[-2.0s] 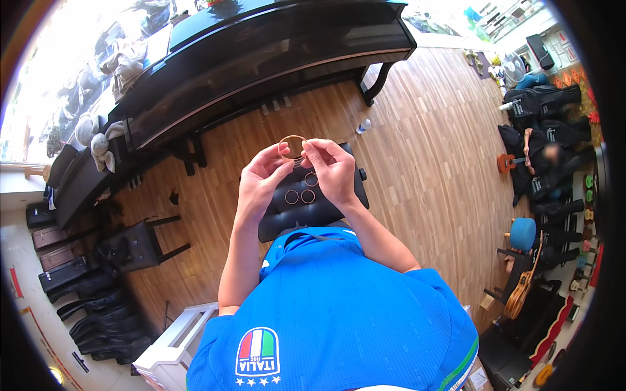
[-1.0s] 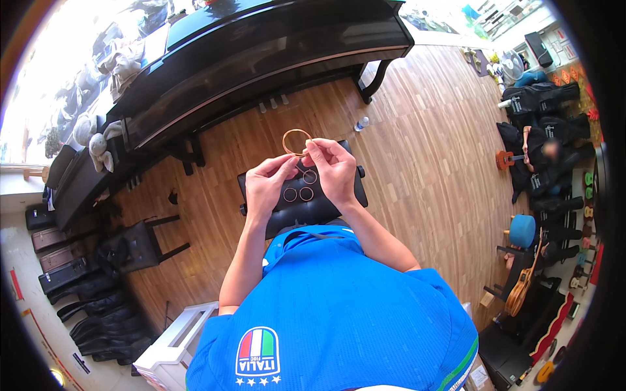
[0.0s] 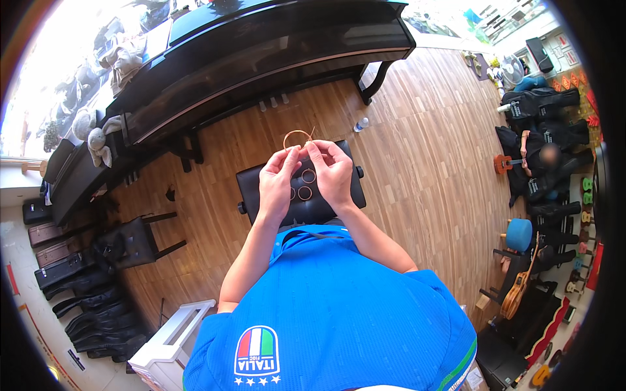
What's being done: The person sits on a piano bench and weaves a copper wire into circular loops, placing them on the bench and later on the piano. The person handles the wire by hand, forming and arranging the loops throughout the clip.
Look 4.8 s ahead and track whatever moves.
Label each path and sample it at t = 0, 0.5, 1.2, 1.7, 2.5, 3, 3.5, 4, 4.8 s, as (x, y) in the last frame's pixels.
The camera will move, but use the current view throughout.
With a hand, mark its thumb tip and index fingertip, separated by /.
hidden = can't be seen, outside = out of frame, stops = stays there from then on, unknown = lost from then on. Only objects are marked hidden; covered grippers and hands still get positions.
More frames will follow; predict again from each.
copper wire loop: (298, 143) (294, 150) (307, 146) (327, 158) (318, 183) (307, 211) (317, 184) (313, 178) (344, 197)
copper wire loop: (308, 176) (308, 176) (308, 176) (308, 176) (308, 176) (308, 176) (308, 176) (308, 175) (341, 194)
copper wire loop: (291, 194) (291, 194) (291, 194) (291, 194) (291, 194) (291, 194) (291, 194) (290, 193) (313, 193)
left hand: (292, 151)/(298, 147) (289, 150)/(302, 156) (306, 150)/(317, 156) (324, 154)/(329, 153) (312, 181)/(321, 178) (301, 207)/(300, 204) (293, 203)/(292, 205) (300, 198)/(295, 197) (315, 194)/(314, 192)
right hand: (311, 147)/(309, 144) (311, 149)/(303, 152) (324, 143)/(314, 146) (350, 139)/(333, 140) (330, 184)/(320, 186) (315, 207)/(313, 210) (321, 185)/(324, 183) (315, 176)/(321, 174) (343, 197)/(345, 199)

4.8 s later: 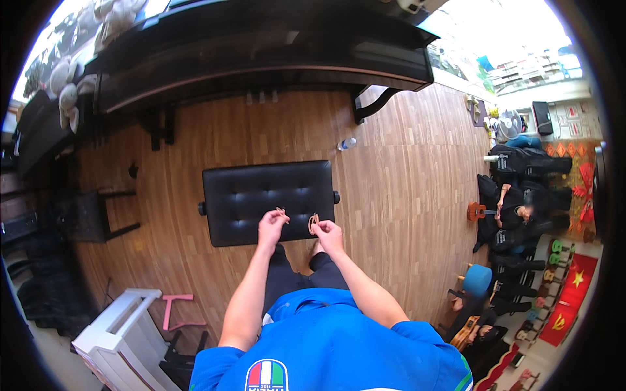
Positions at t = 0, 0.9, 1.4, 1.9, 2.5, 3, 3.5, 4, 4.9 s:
copper wire loop: (314, 224) (379, 169) (383, 141) (355, 104) (341, 79) (334, 63) (295, 14) outside outside
left hand: (284, 215)/(283, 212) (390, 163)/(384, 162) (390, 131)/(385, 130) unknown
right hand: (314, 225)/(315, 226) (399, 170)/(399, 162) (397, 130)/(388, 139) (367, 88)/(366, 102) (352, 60)/(351, 73) (344, 44)/(344, 57) outside/(298, 7) outside outside

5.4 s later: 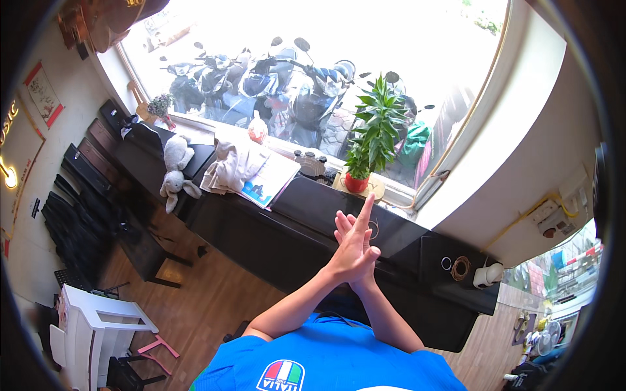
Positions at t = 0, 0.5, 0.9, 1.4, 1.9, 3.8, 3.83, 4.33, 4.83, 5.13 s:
small white wire coil: (446, 263) (446, 263) (446, 263) (446, 263) (446, 263) (446, 262) (446, 263) (403, 265) (380, 262) (374, 265)
left hand: (386, 258)/(371, 205) (405, 294)/(396, 233) (402, 281)/(389, 231) (348, 251)/(363, 233) (342, 257)/(367, 241) (385, 265)/(388, 260) (385, 266)/(387, 260) (398, 264)/(401, 259) (367, 256)/(375, 250) (368, 263)/(371, 259)
right hand: (378, 228)/(352, 211) (397, 222)/(369, 212) (401, 230)/(373, 211) (371, 239)/(361, 223) (373, 243)/(370, 224) (442, 267)/(444, 266) (442, 268)/(444, 266) (409, 273)/(405, 269) (390, 261)/(385, 259) (382, 265)/(377, 264)

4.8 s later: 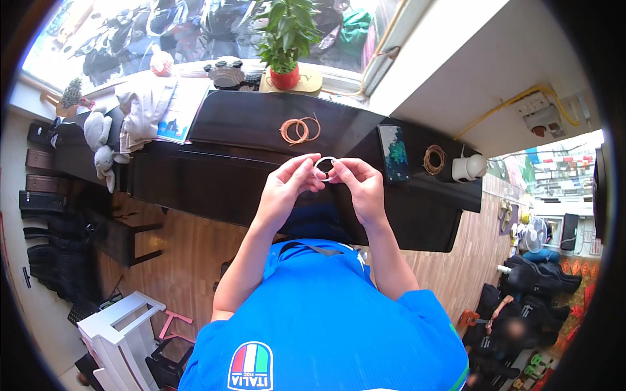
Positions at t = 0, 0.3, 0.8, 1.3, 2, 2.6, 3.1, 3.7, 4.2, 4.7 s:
copper wire loop: (294, 131) (294, 131) (294, 131) (294, 131) (294, 131) (301, 134) (311, 128) (309, 128) (300, 128) (303, 143)
small white wire coil: (326, 169) (320, 174) (406, 149) (419, 148) stops
left hand: (307, 165)/(317, 155) (313, 173)/(317, 166) (328, 183)/(328, 171) (317, 193)/(317, 181) (302, 176)/(297, 177) (297, 131)/(291, 116) (306, 123)/(307, 116) (301, 127)/(304, 119) (301, 125)/(297, 115) (294, 137)/(288, 112)
right hand: (339, 166)/(333, 163) (332, 171)/(326, 171) (412, 153)/(412, 151) (409, 149)/(416, 147) (318, 142)/(329, 129) (306, 135)/(314, 129) (315, 129)/(318, 126) (309, 128)/(311, 120) (310, 129)/(313, 123) (305, 138)/(324, 117)

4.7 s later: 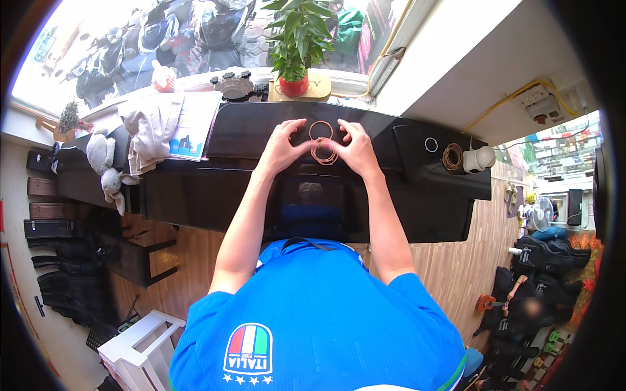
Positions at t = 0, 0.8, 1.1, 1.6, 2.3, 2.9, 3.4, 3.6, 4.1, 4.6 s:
copper wire loop: (324, 151) (323, 148) (323, 146) (316, 134) (320, 128) (319, 128) (319, 130) (319, 132) (319, 136) (320, 140)
left hand: (315, 146)/(305, 121) (320, 148)/(313, 135) (315, 140)/(313, 135) (307, 125)/(310, 119) (323, 148)/(312, 110) (312, 127)/(308, 115) (317, 131)/(309, 121) (313, 130)/(307, 123) (310, 133)/(307, 128) (314, 137)/(309, 130)
right hand: (326, 146)/(341, 123) (327, 164)/(334, 141) (323, 161)/(333, 140) (318, 147)/(328, 129) (345, 126)/(348, 114) (340, 134)/(341, 123) (327, 129)/(335, 124) (328, 132)/(335, 124) (325, 132)/(331, 128) (325, 137)/(331, 133)

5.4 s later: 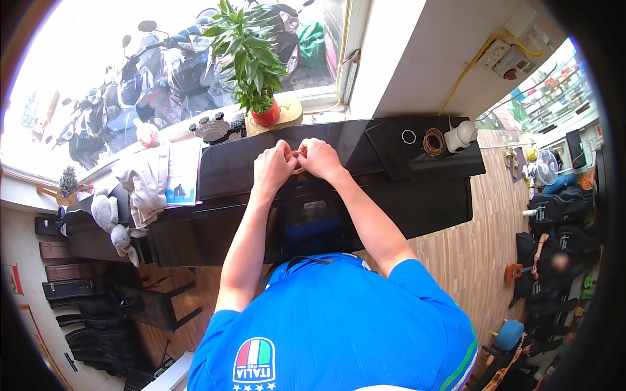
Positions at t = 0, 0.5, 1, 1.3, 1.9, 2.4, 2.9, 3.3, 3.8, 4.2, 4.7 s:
left hand: (292, 161)/(286, 158) (287, 151)/(280, 134) (294, 155)/(288, 139) (295, 154)/(289, 137) (294, 152)/(290, 143) (289, 152)/(285, 143) (292, 153)/(283, 137) (293, 153)/(289, 139) (289, 154)/(287, 137) stops
right hand: (300, 155)/(303, 152) (304, 149)/(303, 147) (299, 158)/(298, 149) (301, 147)/(299, 144) stops

